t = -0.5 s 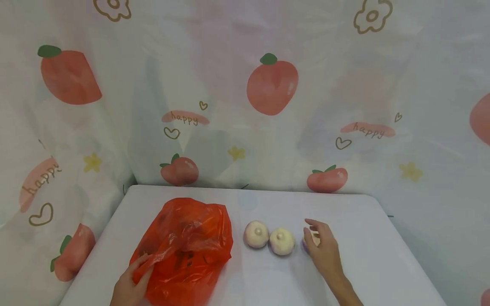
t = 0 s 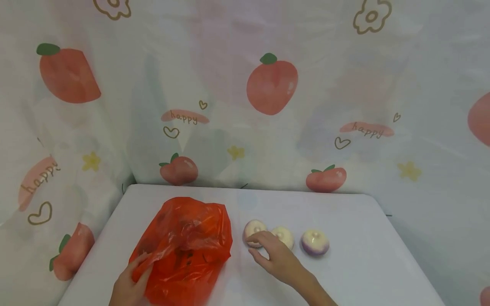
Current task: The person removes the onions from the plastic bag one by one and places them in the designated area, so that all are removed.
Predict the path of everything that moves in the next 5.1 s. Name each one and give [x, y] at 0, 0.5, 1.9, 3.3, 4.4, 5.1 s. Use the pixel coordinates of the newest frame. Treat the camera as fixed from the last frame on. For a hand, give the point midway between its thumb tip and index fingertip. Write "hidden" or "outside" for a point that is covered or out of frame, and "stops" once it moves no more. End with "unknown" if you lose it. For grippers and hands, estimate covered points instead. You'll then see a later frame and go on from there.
right hand: [256, 245] [221, 263] [185, 274] [182, 265] [193, 256] unknown

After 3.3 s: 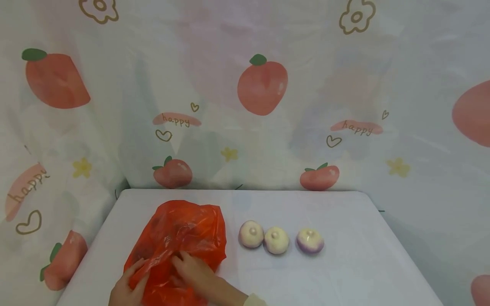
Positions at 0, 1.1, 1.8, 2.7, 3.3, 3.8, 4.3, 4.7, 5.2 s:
white and purple onion: hidden [180, 253] [185, 253] [193, 254] [197, 258] [206, 265] [215, 272] [227, 273] [240, 268]
right hand: [177, 269] [187, 259] unknown

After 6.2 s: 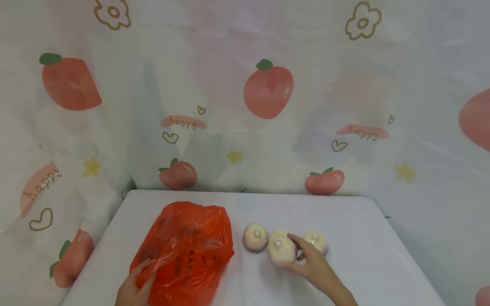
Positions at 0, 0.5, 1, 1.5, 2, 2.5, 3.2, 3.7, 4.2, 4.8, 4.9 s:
white and purple onion: [282, 250] [309, 238] [339, 235] [346, 245] [343, 249] [340, 253] [346, 256] stops
right hand: [292, 248] [320, 236] [352, 234] [359, 244] unknown

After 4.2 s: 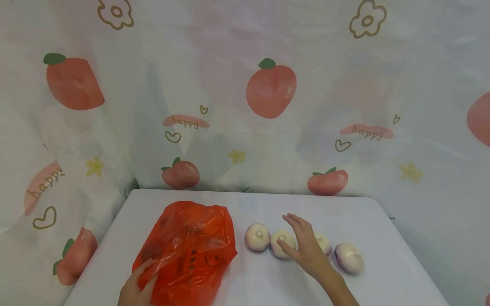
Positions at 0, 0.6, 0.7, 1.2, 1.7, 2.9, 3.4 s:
right hand: [290, 228] [260, 240] [255, 243] [226, 262] [202, 270] [189, 267] [184, 268]

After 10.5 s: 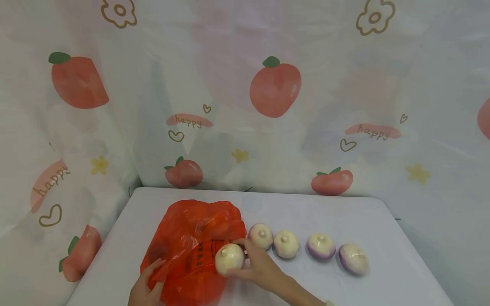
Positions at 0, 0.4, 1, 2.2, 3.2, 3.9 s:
white and purple onion: [230, 259] [240, 258] [259, 255] [267, 276] stops
right hand: [237, 256] [250, 254] [270, 254] [279, 273] [268, 258] [241, 250]

